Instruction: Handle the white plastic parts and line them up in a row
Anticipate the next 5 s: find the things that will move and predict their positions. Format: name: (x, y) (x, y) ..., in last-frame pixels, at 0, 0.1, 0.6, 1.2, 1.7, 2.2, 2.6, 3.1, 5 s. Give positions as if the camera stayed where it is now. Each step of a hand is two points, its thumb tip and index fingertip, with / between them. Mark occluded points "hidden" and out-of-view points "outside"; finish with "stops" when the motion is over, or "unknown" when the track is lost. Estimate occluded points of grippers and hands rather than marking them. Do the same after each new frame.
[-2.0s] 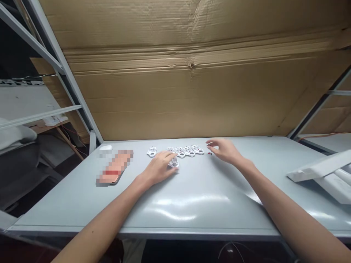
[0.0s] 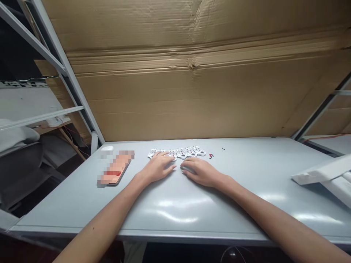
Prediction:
white plastic ring part: (172, 154) (172, 155) (173, 160) (178, 168) (182, 171) (182, 170) (182, 170) (182, 170) (177, 166)
left hand: (175, 166)/(178, 163) (176, 166)/(179, 164) (176, 167)/(173, 156) (180, 175)/(177, 162) (183, 178)/(183, 167) (183, 177)/(181, 168) (183, 177)/(181, 170) (184, 176)/(181, 168) (177, 170)/(178, 175)
right hand: (184, 170)/(181, 171) (186, 168)/(183, 169) (185, 168)/(182, 166) (186, 168)/(182, 172) (184, 168)/(181, 172) (185, 166)/(181, 170) (188, 152)/(186, 154) (189, 156)/(185, 155) (212, 158)/(210, 160)

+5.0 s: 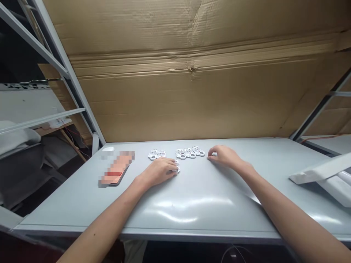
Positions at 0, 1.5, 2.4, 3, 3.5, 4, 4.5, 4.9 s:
white plastic ring part: (177, 167) (170, 153) stops
white plastic ring part: (180, 153) (184, 162) (182, 166) stops
left hand: (176, 170)/(177, 175) (174, 166)/(176, 160) (181, 172)/(180, 164) (182, 171)/(181, 164) (182, 172)/(181, 164) (182, 173)/(181, 166) (181, 173)/(182, 164) (180, 178)/(182, 175)
right hand: (211, 158)/(209, 160) (186, 166)/(182, 165) (188, 164)/(183, 168) (194, 153)/(192, 148) (193, 149)/(190, 149) (191, 156)/(188, 151) (190, 154)/(187, 152) (191, 156)/(186, 154)

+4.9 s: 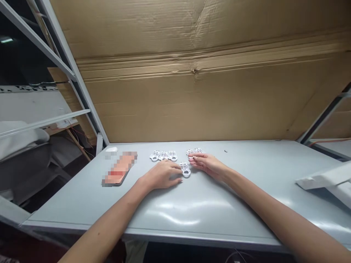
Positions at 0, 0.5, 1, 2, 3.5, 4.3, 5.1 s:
white plastic ring part: (185, 170) (184, 165) (184, 160) (181, 156) stops
white plastic ring part: (190, 153) (190, 153) (190, 153) (193, 154) (183, 171) (183, 173) (185, 175)
left hand: (181, 180)/(184, 177) (184, 182)/(187, 172) (185, 178)/(188, 166) (183, 174)/(186, 166) (184, 180)/(184, 167) (184, 179)/(184, 168) (187, 183)/(185, 172)
right hand: (193, 157)/(189, 156) (199, 150)/(198, 154) (214, 157)/(210, 159) (193, 166)/(191, 168) (187, 171)/(183, 173) (188, 162)/(184, 165) (197, 155)/(196, 150)

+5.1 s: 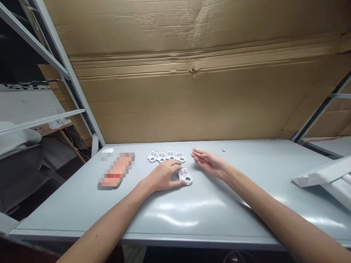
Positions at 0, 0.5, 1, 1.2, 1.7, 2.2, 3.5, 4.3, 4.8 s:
white plastic ring part: (185, 176) (186, 176) (186, 176) (186, 176) (186, 175) (187, 175) (191, 166) (190, 155) (190, 155)
left hand: (186, 184)/(184, 173) (186, 184)/(184, 173) (186, 183)/(184, 173) (186, 183)/(184, 173) (183, 182)/(184, 171) (185, 182)/(184, 172) (185, 179)/(185, 165) (181, 171)/(180, 165) (179, 173)/(178, 168)
right hand: (196, 155)/(195, 150) (192, 152)/(192, 153) (192, 153)/(190, 153) (191, 153)/(190, 154) (210, 155)/(210, 157) (201, 157)/(199, 158) (192, 168)/(190, 168) (187, 169)/(188, 168) (198, 156)/(194, 148)

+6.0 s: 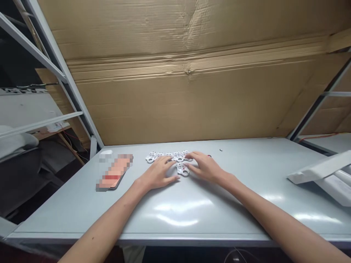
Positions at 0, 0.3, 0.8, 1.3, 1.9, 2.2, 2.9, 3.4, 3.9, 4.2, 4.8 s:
white plastic ring part: (183, 169) (180, 170) (181, 170) (182, 171) (182, 171) (182, 171) (182, 171) (182, 171) (181, 171) (192, 160) (194, 153)
left hand: (180, 178)/(179, 164) (180, 178)/(179, 164) (178, 176)/(178, 167) (179, 176)/(179, 168) (179, 176)/(180, 167) (179, 176)/(180, 167) (179, 176)/(180, 167) (179, 176)/(179, 167) (177, 177)/(179, 168) (174, 174)/(175, 165) (173, 172)/(172, 161)
right hand: (186, 165)/(184, 162) (185, 168)/(184, 172) (186, 165)/(184, 170) (189, 166)/(188, 173) (195, 144)/(195, 147) (196, 148)/(195, 147) (198, 151)/(195, 146) (207, 154)/(200, 150) (184, 177)/(177, 169) (192, 165)/(188, 157) (197, 158)/(189, 151)

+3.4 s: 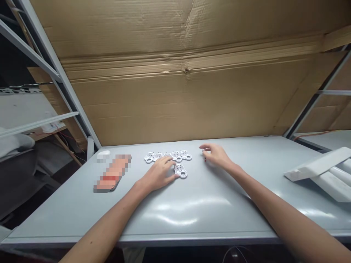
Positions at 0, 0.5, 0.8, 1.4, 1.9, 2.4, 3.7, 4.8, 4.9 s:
white plastic ring part: (180, 171) (179, 170) (190, 159) (193, 153) stops
left hand: (178, 176)/(178, 167) (176, 176)/(177, 167) (173, 174)/(173, 165) (172, 172)/(171, 161) (170, 169)/(166, 157) (170, 171)/(166, 159) (174, 170)/(166, 158) (175, 173)/(175, 163) (176, 173)/(176, 169)
right hand: (206, 153)/(199, 149) (183, 177)/(175, 169) (191, 164)/(186, 156) (196, 157)/(188, 151) (185, 171)/(182, 159) (184, 170)/(183, 162) (178, 177)/(178, 160) (181, 173)/(176, 166) (181, 174)/(176, 170)

